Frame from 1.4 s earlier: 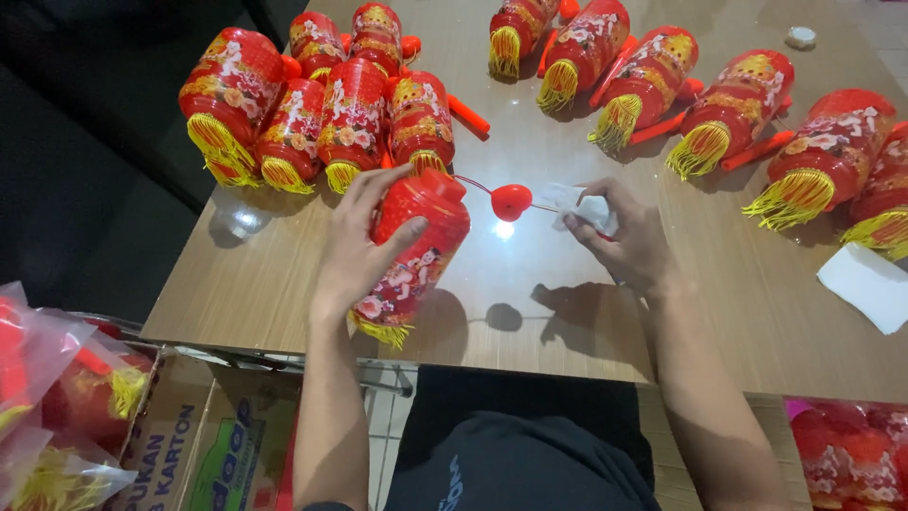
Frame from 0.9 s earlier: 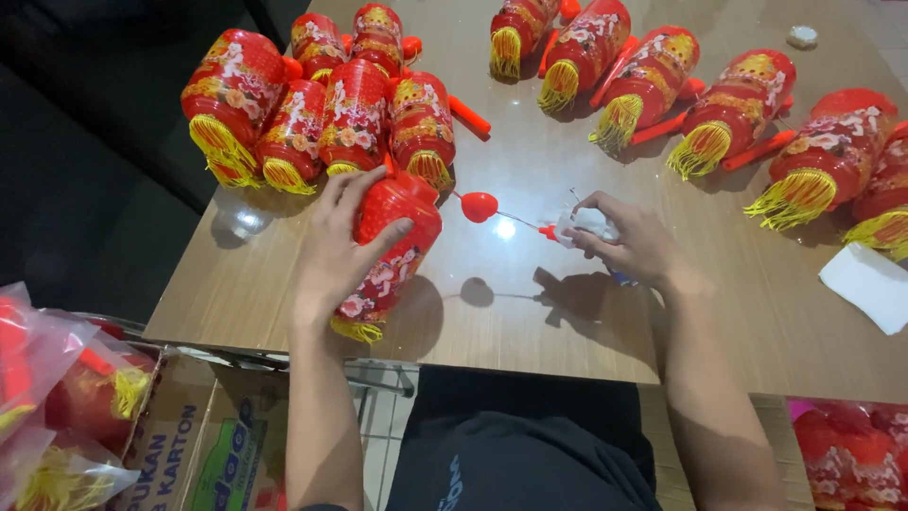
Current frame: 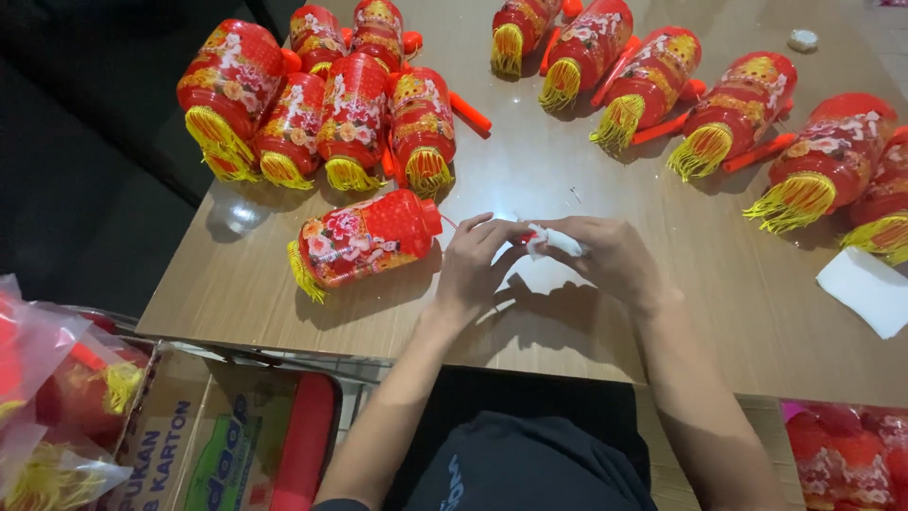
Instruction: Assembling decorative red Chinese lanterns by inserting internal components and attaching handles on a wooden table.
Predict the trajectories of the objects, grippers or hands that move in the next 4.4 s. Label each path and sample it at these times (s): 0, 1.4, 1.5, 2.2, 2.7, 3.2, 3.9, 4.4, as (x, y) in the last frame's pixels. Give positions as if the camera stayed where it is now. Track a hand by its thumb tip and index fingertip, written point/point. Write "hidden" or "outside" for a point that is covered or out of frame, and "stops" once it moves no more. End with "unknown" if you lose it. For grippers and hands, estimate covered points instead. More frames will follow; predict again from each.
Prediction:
red plastic handle tube: (528, 237) (521, 223) (524, 219) (515, 230) (508, 238) (515, 229) (528, 214) (503, 233)
crumpled white tissue: (556, 243) (570, 232) (584, 227) (542, 248) (537, 245) (549, 232) (618, 191) (541, 246)
left hand: (534, 248)/(535, 229) (490, 224)/(486, 209) (478, 219)/(476, 205) (518, 259)/(519, 242) (513, 244)/(510, 227) (504, 232)/(500, 215) (479, 219)/(473, 210) (505, 231)/(499, 228)
right hand: (541, 250)/(531, 228) (552, 243)/(540, 213) (580, 239)/(556, 211) (552, 246)/(552, 236) (534, 251)/(522, 231) (546, 243)/(538, 223) (627, 202)/(635, 189) (530, 261)/(525, 236)

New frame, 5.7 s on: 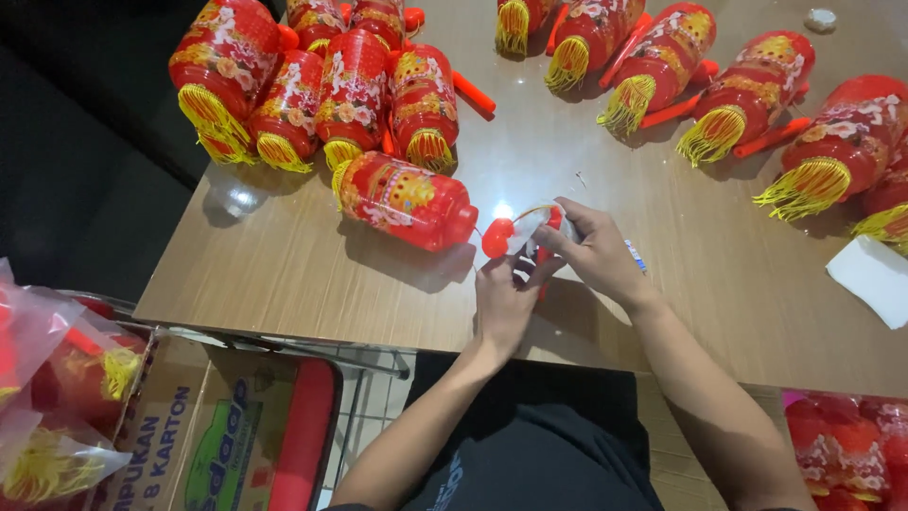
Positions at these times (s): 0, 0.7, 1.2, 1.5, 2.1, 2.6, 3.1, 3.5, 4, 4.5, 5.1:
red plastic handle tube: (546, 253) (540, 276) (548, 258) (489, 217) (509, 227) (510, 220) (538, 220) (565, 218) (555, 240) (555, 239) (565, 242)
crumpled white tissue: (539, 226) (544, 230) (552, 198) (531, 230) (537, 227) (612, 194) (571, 245) stops
left hand: (564, 254)/(543, 251) (539, 250)/(550, 269) (539, 248)/(539, 236) (498, 225)/(482, 211) (520, 231)/(509, 223) (460, 220)/(462, 216) (493, 227)/(490, 208) (528, 246)/(503, 215) (528, 253)/(518, 237) stops
right hand: (529, 226)/(534, 232) (561, 203)/(524, 210) (568, 200)/(567, 169) (532, 254)/(519, 222) (527, 247)/(525, 219) (606, 195)/(607, 183) (553, 246)/(547, 208) (589, 210)/(576, 207) (573, 236)/(563, 235) (573, 246)/(564, 230) (555, 266)/(562, 223)

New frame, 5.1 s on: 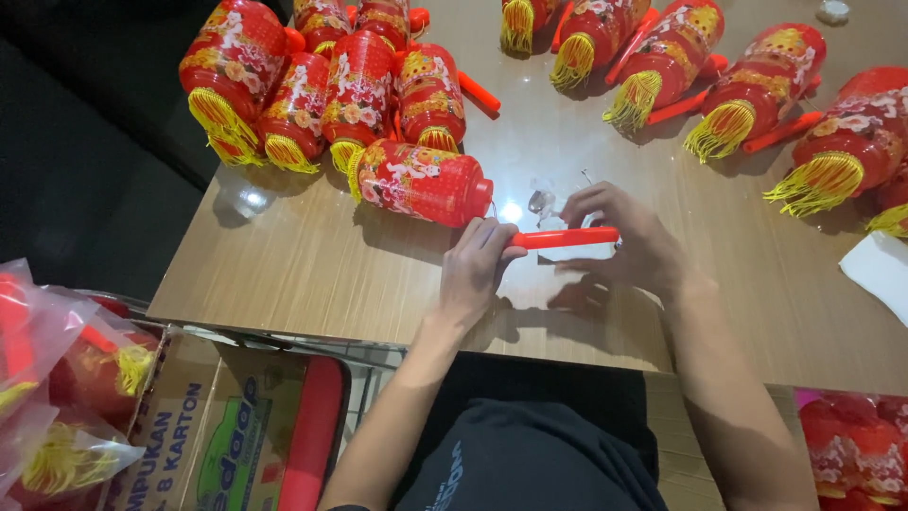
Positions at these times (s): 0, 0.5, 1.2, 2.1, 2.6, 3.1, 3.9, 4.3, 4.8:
red plastic handle tube: (567, 237) (559, 233) (579, 208) (513, 239) (546, 265) (547, 259) (541, 262) (543, 262) (564, 254)
blue and white battery: (626, 256) (626, 256) (626, 256) (626, 256) (611, 215) hidden hidden hidden hidden
blue and white battery: (636, 254) (636, 254) (636, 254) (636, 254) (636, 254) (636, 254) (579, 233) (576, 238) hidden
left hand: (531, 253)/(517, 239) (529, 251)/(515, 241) (527, 248)/(510, 247) (520, 248)/(522, 243) (549, 277)/(542, 254) (548, 276)/(548, 242) (544, 273)/(540, 251) (543, 274)/(541, 252) (552, 289)/(535, 232)
right hand: (557, 262)/(564, 219) (564, 242)/(563, 230) (573, 219)/(579, 209) (626, 286)/(607, 236) (595, 238)/(616, 204) (589, 252)/(585, 242) (591, 226)/(604, 218) (582, 236)/(593, 226) (573, 251)/(567, 229)

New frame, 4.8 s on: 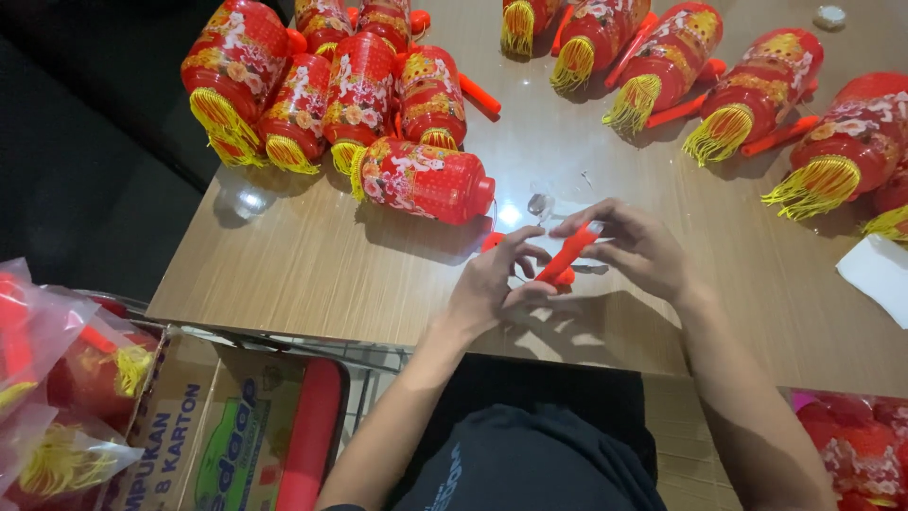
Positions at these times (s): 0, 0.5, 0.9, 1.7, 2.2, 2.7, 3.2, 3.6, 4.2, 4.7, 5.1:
red plastic handle tube: (566, 254) (602, 228) (593, 242) (573, 251) (569, 254) (564, 251) stops
left hand: (554, 289)/(537, 232) (555, 283)/(561, 260) (540, 284)/(539, 228) (535, 258)/(539, 236) (537, 265)/(542, 241) (537, 260)/(541, 239) (534, 258)/(542, 236) (533, 255)/(541, 233) (530, 249)/(538, 229) (529, 253)/(537, 233) (529, 256)/(534, 236)
right hand: (575, 251)/(570, 229) (595, 222)/(591, 207) (573, 248)/(583, 227) (560, 262)/(563, 238) (556, 263)/(561, 243) (556, 263)/(561, 241) (553, 259)/(552, 243) (548, 267)/(549, 239) (557, 255)/(559, 238) (557, 257)/(558, 240) (555, 262)/(562, 238)

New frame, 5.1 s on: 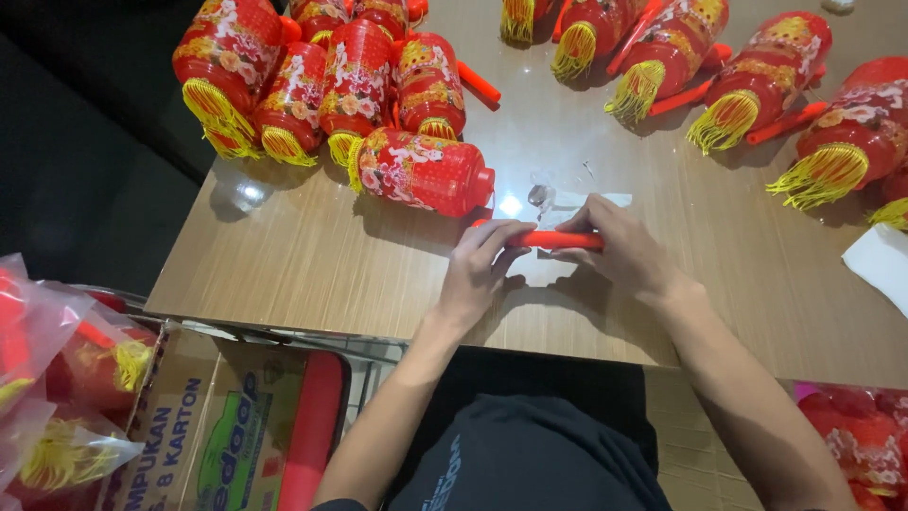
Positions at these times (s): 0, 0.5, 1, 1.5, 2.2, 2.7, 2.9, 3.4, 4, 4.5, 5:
red lantern with yellow tassel and cord: (421, 170) (421, 170) (421, 170) (421, 170) (421, 170) (421, 170) (421, 170) (421, 182) (488, 230) (509, 243) (507, 242)
red plastic handle tube: (565, 240) (556, 241) (554, 241) (560, 243) (554, 251) (563, 261) (561, 265) (574, 231) (618, 224) (604, 250) (594, 251)
left hand: (528, 249)/(533, 230) (532, 249)/(537, 228) (535, 252)/(539, 231) (537, 252)/(536, 231) (542, 259)/(544, 239) (549, 269)/(549, 249) (556, 275)/(553, 254) (410, 224)/(431, 144) (443, 202)/(470, 195) (478, 222)/(486, 209) (471, 226)/(484, 212)
right hand: (554, 255)/(562, 231) (558, 246)/(561, 241) (565, 239)/(563, 237) (557, 244)/(561, 241) (562, 244)/(559, 248) (558, 261)/(574, 288) (557, 258)/(571, 292) (583, 231)/(560, 231) (628, 227)/(595, 233) (616, 242)/(576, 247) (605, 250)/(566, 255)

